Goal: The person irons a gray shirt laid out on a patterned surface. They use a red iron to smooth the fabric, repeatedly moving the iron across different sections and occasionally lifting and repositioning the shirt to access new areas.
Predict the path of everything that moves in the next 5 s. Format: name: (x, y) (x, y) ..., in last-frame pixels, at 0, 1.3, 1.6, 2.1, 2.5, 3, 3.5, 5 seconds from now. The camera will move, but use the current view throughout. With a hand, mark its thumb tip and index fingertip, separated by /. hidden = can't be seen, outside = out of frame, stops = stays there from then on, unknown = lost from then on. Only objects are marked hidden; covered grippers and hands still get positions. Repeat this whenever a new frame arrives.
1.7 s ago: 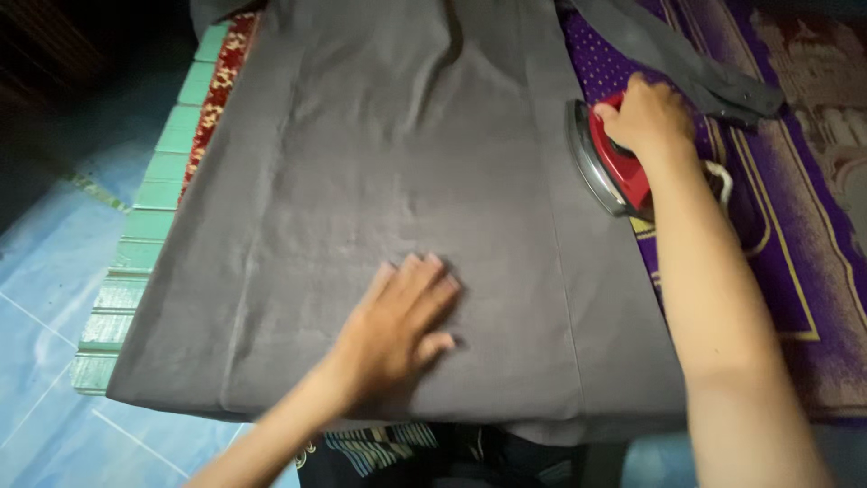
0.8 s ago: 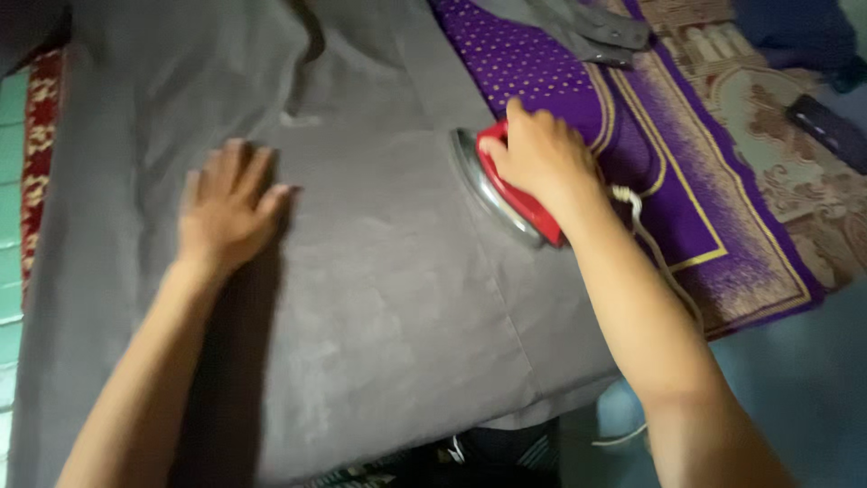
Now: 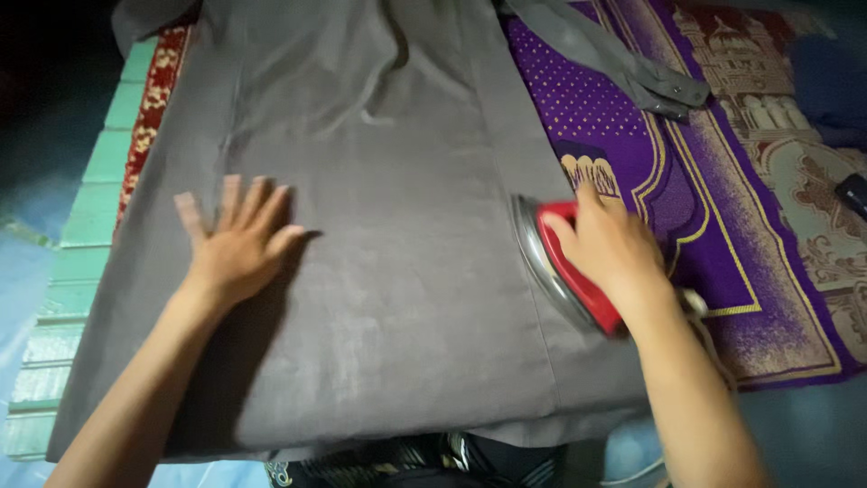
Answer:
red iron: (572, 264) (563, 243) (556, 172) (487, 156) (396, 153) (397, 273) (383, 216) (497, 235)
left hand: (295, 236)/(277, 186) (328, 196)/(322, 153) (329, 197)/(323, 153) (309, 204)/(303, 164) (288, 206)/(270, 165) (268, 194)/(264, 153) (227, 177)/(217, 143) (277, 163)/(271, 125)
right hand: (549, 214)/(580, 173) (546, 195)/(586, 179) (537, 128)/(576, 110) (449, 126)/(475, 103) (354, 124)/(383, 92) (344, 250)/(379, 217) (327, 195)/(361, 163) (468, 216)/(507, 192)

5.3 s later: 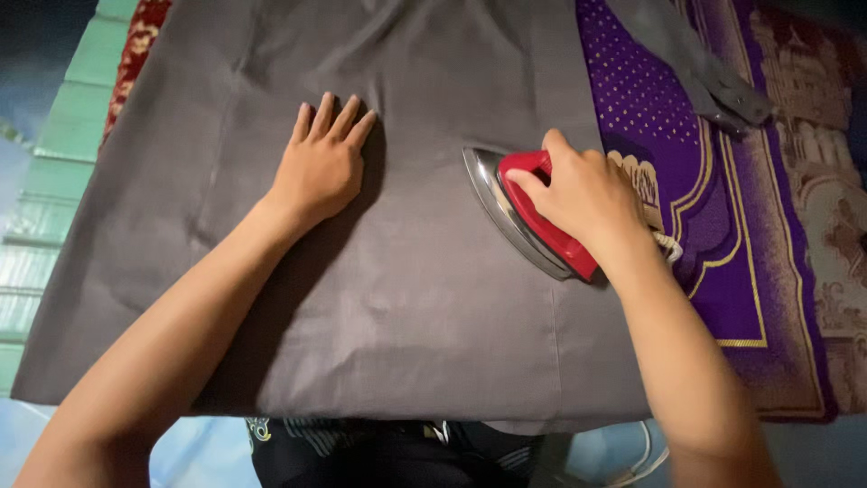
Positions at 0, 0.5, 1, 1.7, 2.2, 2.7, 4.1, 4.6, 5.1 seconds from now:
red iron: (532, 211) (619, 213) (634, 264) (614, 211) (619, 189) (594, 152) (565, 192) (517, 256) (393, 264)
left hand: (350, 148)/(364, 107) (395, 163)/(406, 118) (428, 201)/(445, 155) (426, 194)/(451, 156) (438, 195)/(453, 164) (449, 187)/(453, 160) (418, 194)/(442, 174) (355, 173)/(367, 133) (243, 130)/(256, 105)
right hand: (513, 172)/(554, 158) (609, 160)/(658, 149) (632, 211)/(684, 198) (606, 162)/(670, 132) (615, 146)/(664, 123) (595, 93)/(639, 76) (558, 142)/(604, 133) (497, 217)/(538, 211) (359, 240)/(393, 209)

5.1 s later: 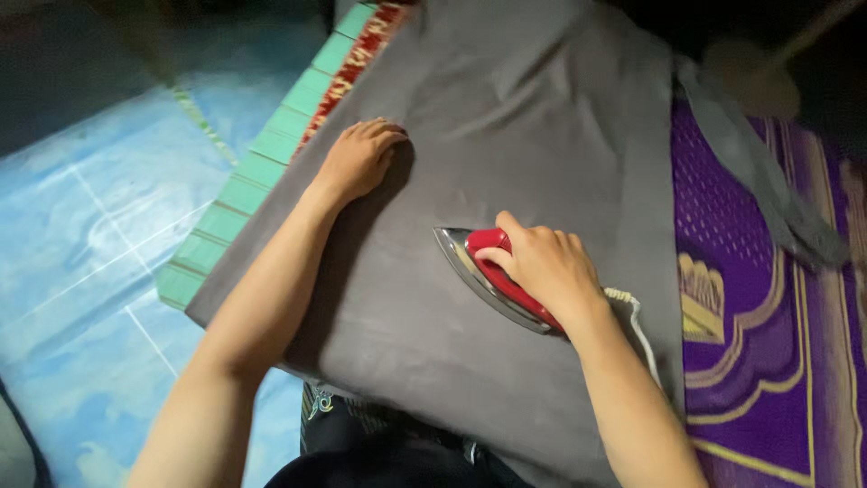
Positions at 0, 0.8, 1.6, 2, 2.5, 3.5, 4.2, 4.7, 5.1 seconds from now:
red iron: (501, 277) (490, 245) (555, 199) (636, 246) (661, 200) (628, 201) (601, 282) (564, 211) (463, 180)
left hand: (392, 150)/(407, 133) (382, 147)/(389, 123) (416, 162)/(429, 136) (429, 160)/(442, 134) (433, 162)/(444, 129) (479, 169)/(488, 137) (474, 162)/(486, 134) (419, 140)/(420, 108) (326, 205)/(332, 171)
right hand: (480, 250)/(510, 232) (466, 219)/(498, 204) (545, 160)/(583, 147) (625, 207)/(669, 206) (660, 153)/(707, 150) (630, 156)/(682, 148) (601, 242)/(642, 248) (536, 185)/(564, 173) (429, 156)/(452, 133)

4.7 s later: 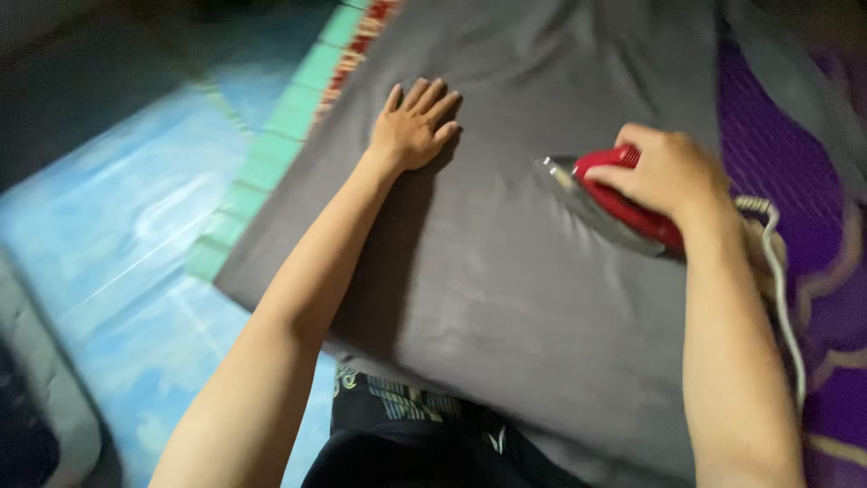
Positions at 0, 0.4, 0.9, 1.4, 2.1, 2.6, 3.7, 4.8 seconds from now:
red iron: (616, 201) (504, 168) (446, 188) (431, 204) (409, 200) (480, 264) (791, 313) (787, 229)
left hand: (456, 126)/(456, 91) (364, 199)/(369, 164) (319, 199)/(320, 164) (313, 197)/(316, 163) (302, 188)/(299, 174) (307, 194)/(305, 176) (544, 255)/(535, 227) (659, 283)/(673, 233)
right hand: (585, 174)/(617, 159) (468, 146)/(493, 118) (403, 173)/(422, 143) (389, 191)/(404, 159) (369, 181)/(388, 150) (440, 258)/(459, 225) (768, 274)/(798, 271) (792, 178)/(845, 181)

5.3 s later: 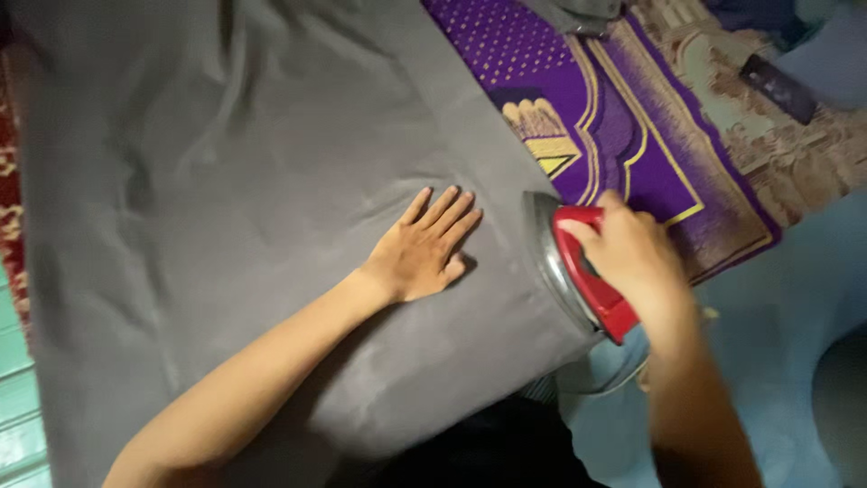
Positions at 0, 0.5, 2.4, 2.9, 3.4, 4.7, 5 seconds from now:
red iron: (585, 267) (522, 106) (306, 303) (334, 382) (273, 261) (460, 348) (514, 288)
left hand: (466, 258)/(475, 208) (452, 162)/(433, 115) (119, 234)/(83, 203) (194, 245)/(172, 206) (135, 405)/(94, 368) (299, 374)/(253, 328) (399, 374)/(366, 314)
right hand: (563, 217)/(602, 210) (504, 62)/(536, 40) (283, 320)/(300, 278) (330, 422)/(337, 368) (200, 278)/(220, 230) (432, 350)/(454, 312) (482, 259)/(521, 234)

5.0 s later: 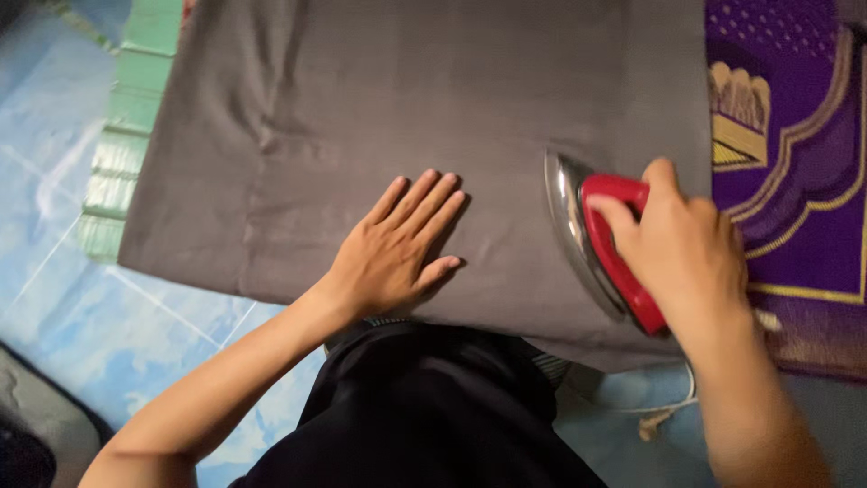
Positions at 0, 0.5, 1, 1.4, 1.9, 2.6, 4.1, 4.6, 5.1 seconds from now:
red iron: (610, 244) (703, 268) outside outside outside (844, 201) stops
gray shirt: (433, 136) (433, 136) (433, 136) (433, 136) (433, 136) (433, 136) (464, 56) (477, 47) (466, 71)
left hand: (458, 260)/(456, 189) (560, 237)/(588, 181) (634, 182)/(670, 154) (633, 153)/(657, 138) (778, 247)/(825, 223) (465, 97)/(458, 47) unknown
right hand: (596, 199)/(651, 196) (715, 212)/(778, 221) outside outside outside (845, 229)/outside (744, 19)/outside (754, 171)/(781, 140) (722, 87)/(748, 71)

